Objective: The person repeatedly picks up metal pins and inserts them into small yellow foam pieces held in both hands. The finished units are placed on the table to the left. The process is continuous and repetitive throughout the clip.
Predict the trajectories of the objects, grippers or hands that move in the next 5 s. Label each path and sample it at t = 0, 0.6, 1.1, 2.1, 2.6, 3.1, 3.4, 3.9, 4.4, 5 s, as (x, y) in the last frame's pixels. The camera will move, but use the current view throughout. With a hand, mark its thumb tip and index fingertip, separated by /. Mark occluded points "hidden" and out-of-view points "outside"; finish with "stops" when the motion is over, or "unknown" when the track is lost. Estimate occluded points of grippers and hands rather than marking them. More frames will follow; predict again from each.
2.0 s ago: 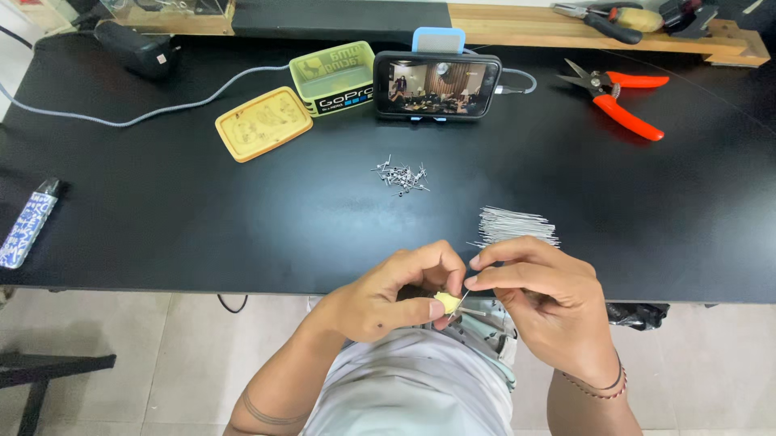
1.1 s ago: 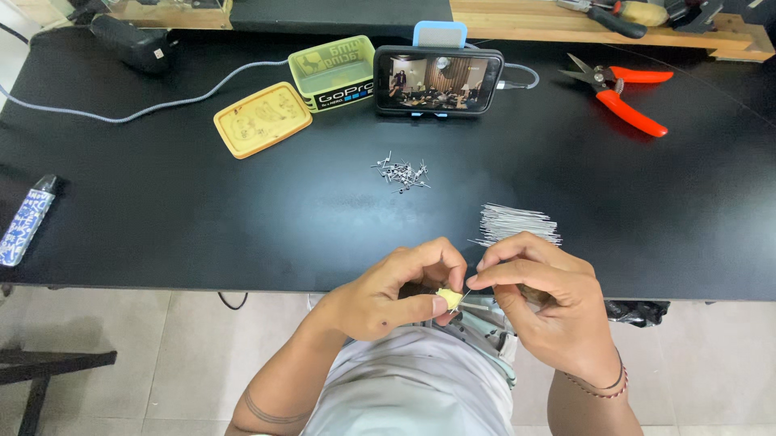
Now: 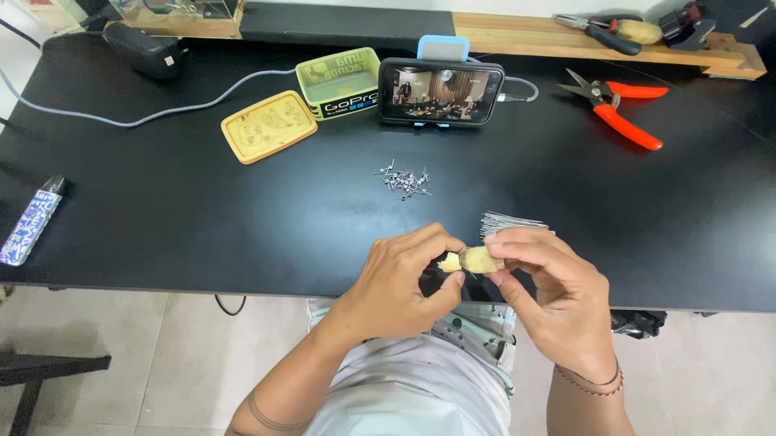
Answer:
black winding jig with yellow tip and metal rod: (449, 262) (457, 268) (455, 265) (451, 259) (396, 201) (445, 296) (448, 298) (443, 267) stops
yellow cylindrical winding cap: (483, 259) (484, 265) (486, 262) (485, 255) (512, 273) (546, 296) (536, 299) (529, 302) (523, 295) (527, 300)
thin metal wire pin: hidden hidden hidden hidden (501, 254) (487, 292) (463, 300) (459, 273) stops
left hand: (456, 273)/(462, 259) (454, 272)/(484, 250) (453, 272)/(476, 255) (449, 272)/(445, 254) (383, 211)/(382, 206) (447, 300)/(449, 291) (450, 303)/(452, 294) (443, 278)/(458, 265) (439, 278)/(459, 264) (437, 272)/(455, 263)
right hand: (491, 274)/(493, 251) (500, 259)/(485, 241) (487, 265)/(501, 247) (486, 261)/(483, 242) (521, 263)/(520, 263) (504, 279)/(488, 284) (490, 281)/(475, 288) (471, 296)/(463, 280) (468, 287)/(465, 278) (468, 287)/(463, 277)

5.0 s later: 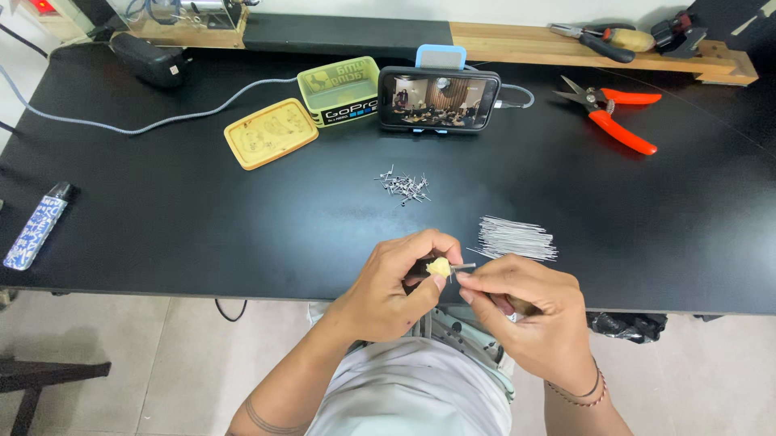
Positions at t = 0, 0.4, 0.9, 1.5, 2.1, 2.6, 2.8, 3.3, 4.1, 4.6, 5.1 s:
black winding jig with yellow tip and metal rod: (438, 266) (437, 269) (434, 269) (440, 264) (447, 265) (453, 269) (449, 264) (451, 263) (454, 271) (455, 270) (462, 269)
yellow cylindrical winding cap: (523, 304) (518, 273) (504, 274) (500, 263) (480, 265) (480, 266) (481, 263) (484, 262) (484, 272) (483, 270) (489, 268)
thin metal wire pin: (452, 274) (461, 281) (449, 275) (460, 278) (471, 281) (462, 289) (463, 277) (464, 250) (466, 293) hidden hidden
left hand: (435, 278)/(452, 268) (442, 282)/(453, 268) (447, 280)/(450, 269) (442, 282)/(455, 263) (451, 278)/(457, 262) (448, 275)/(467, 262) (449, 273)/(450, 249) (463, 280)/(473, 237) (459, 286)/(485, 261) (453, 278)/(478, 254) (460, 276)/(488, 255)
right hand: (465, 291)/(460, 281) (517, 273)/(506, 275) (505, 275)/(499, 275) (499, 278)/(494, 255) (486, 278)/(487, 258) (489, 262)/(482, 240) (485, 269)/(487, 260) (488, 260)/(484, 259) (498, 242)/(508, 301) (502, 250)/(517, 288) (507, 234)/(496, 285)

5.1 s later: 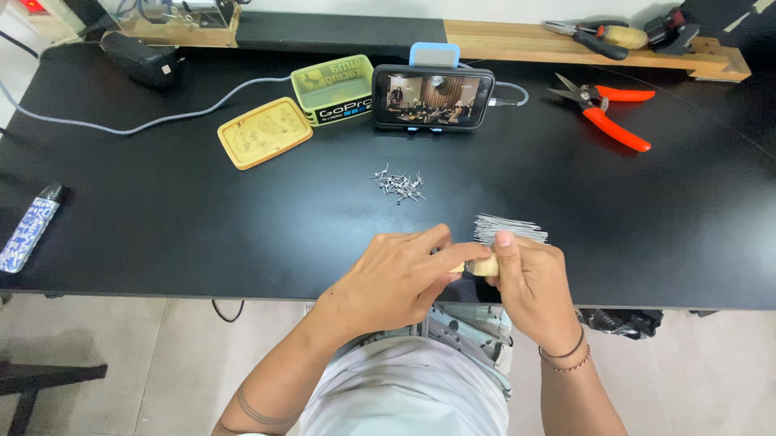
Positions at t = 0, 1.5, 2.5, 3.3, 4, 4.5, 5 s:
black winding jig with yellow tip and metal rod: (456, 266) (404, 244) (439, 293) (433, 265) (450, 275) (441, 268) (443, 263)
yellow cylindrical winding cap: (484, 265) (556, 280) (531, 299) (494, 260) (480, 274) (474, 268) (475, 261)
thin metal wire pin: hidden (506, 244) (455, 293) (456, 271) (462, 242) (452, 291) (456, 277)
left hand: (454, 274)/(482, 252) (420, 258)/(407, 238) (441, 301)/(451, 286) (440, 279)/(447, 264) (448, 290)/(457, 263) (440, 283)/(440, 257) (443, 273)/(452, 252)
right hand: (502, 231)/(490, 282) (525, 257)/(521, 257) (490, 280)/(467, 288) (494, 278)/(498, 251) (496, 248)/(519, 296) (484, 271)/(481, 262) (487, 268)/(484, 255)

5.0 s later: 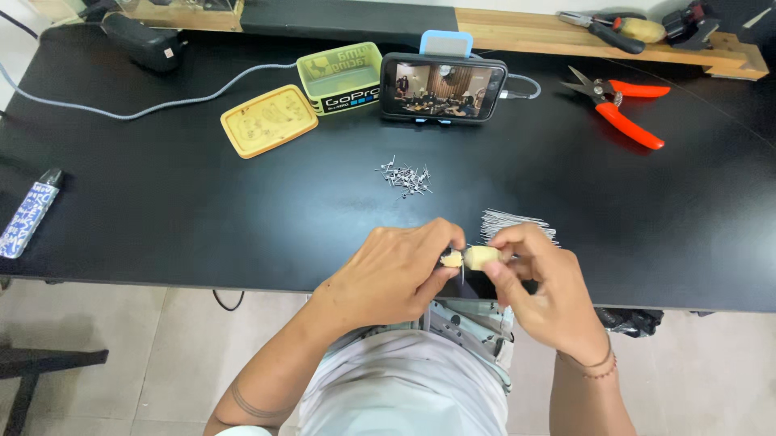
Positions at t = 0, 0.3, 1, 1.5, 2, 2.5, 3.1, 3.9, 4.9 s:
black winding jig with yellow tip and metal rod: (450, 258) (454, 259) (439, 246) (389, 188) (450, 299) (451, 294) (442, 260) (464, 273) (456, 261)
yellow cylindrical winding cap: (483, 257) (482, 256) (518, 244) (529, 269) (541, 302) (541, 300) (508, 256) (493, 273) (486, 260)
thin metal wire pin: hidden hidden hidden (499, 252) (467, 303) (469, 289) (463, 270) (476, 263) hidden
left hand: (450, 267)/(460, 247) (455, 265)/(477, 245) (444, 264)/(442, 233) (393, 201)/(384, 180) (455, 308)/(458, 297) (451, 299)/(463, 287) (450, 273)/(455, 259) (461, 283)/(482, 259) (452, 267)/(490, 238)
right hand: (495, 264)/(492, 250) (493, 258)/(494, 241) (525, 250)/(512, 225) (525, 258)/(524, 261) (494, 285)/(481, 294) (496, 282)/(479, 285) (510, 270)/(521, 249) (511, 248)/(527, 298) (509, 234)/(475, 253)

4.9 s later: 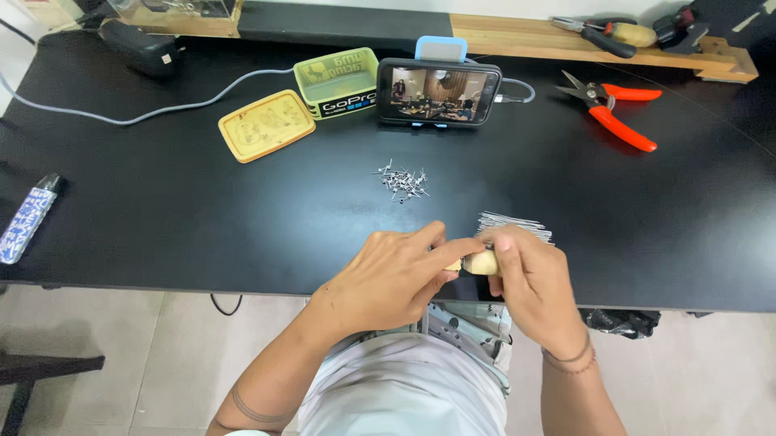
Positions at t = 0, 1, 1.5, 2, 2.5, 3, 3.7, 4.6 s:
black winding jig with yellow tip and metal rod: (452, 264) (435, 267) (424, 268) (448, 302) (442, 275) (438, 263) (455, 270) (448, 261)
yellow cylindrical winding cap: (481, 263) (527, 276) (551, 283) (540, 293) (528, 303) (501, 262) (485, 268) (479, 260)
thin metal wire pin: hidden (497, 255) (487, 252) (464, 302) (456, 281) (460, 270) (468, 259) (460, 278)
left hand: (448, 270)/(485, 241) (359, 217)/(377, 191) (425, 281)/(430, 264) (450, 309)/(456, 298) (444, 287)/(460, 273) (444, 274)/(451, 262) (457, 283)/(454, 260) (449, 267)/(453, 253)
right hand: (504, 237)/(471, 256) (516, 272)/(515, 260) (515, 266)/(506, 254) (499, 278)/(474, 294) (486, 288)/(466, 284) (491, 279)/(512, 254) (495, 260)/(507, 280) (484, 272)/(488, 256)

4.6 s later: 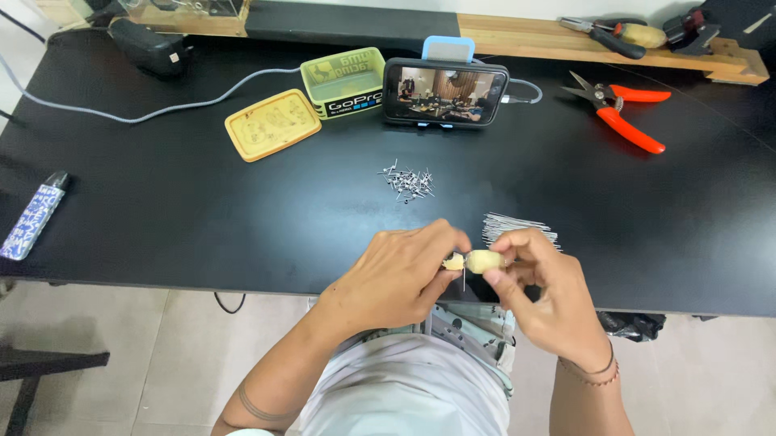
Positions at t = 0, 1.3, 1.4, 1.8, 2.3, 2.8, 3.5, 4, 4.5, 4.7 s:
black winding jig with yellow tip and metal rod: (452, 262) (388, 202) (394, 206) (435, 261) (454, 299) (452, 278) (444, 293) (438, 278) (449, 275) (450, 278)
yellow cylindrical winding cap: (484, 260) hidden hidden (556, 279) (540, 303) (538, 299) (529, 322) (510, 273) (485, 274) (482, 279)
thin metal wire pin: hidden (493, 259) (493, 257) (490, 254) (468, 302) (465, 287) (461, 296) (464, 285) stops
left hand: (453, 268)/(457, 254) (414, 228)/(376, 193) (420, 229)/(386, 198) (447, 281)/(443, 253) (454, 306)/(461, 295) (450, 290)/(471, 274) (454, 311)/(463, 290) (442, 294)/(452, 278) (454, 287)/(458, 271) (454, 291)/(456, 276)
right hand: (489, 273)/(493, 257) (519, 272)/(519, 264) (522, 270)/(520, 271) (522, 257)/(518, 257) (497, 289)/(478, 295) (489, 289)/(478, 286) (479, 303)/(470, 303) (510, 290)/(526, 266) (497, 284)/(497, 269) (499, 284)/(492, 280)

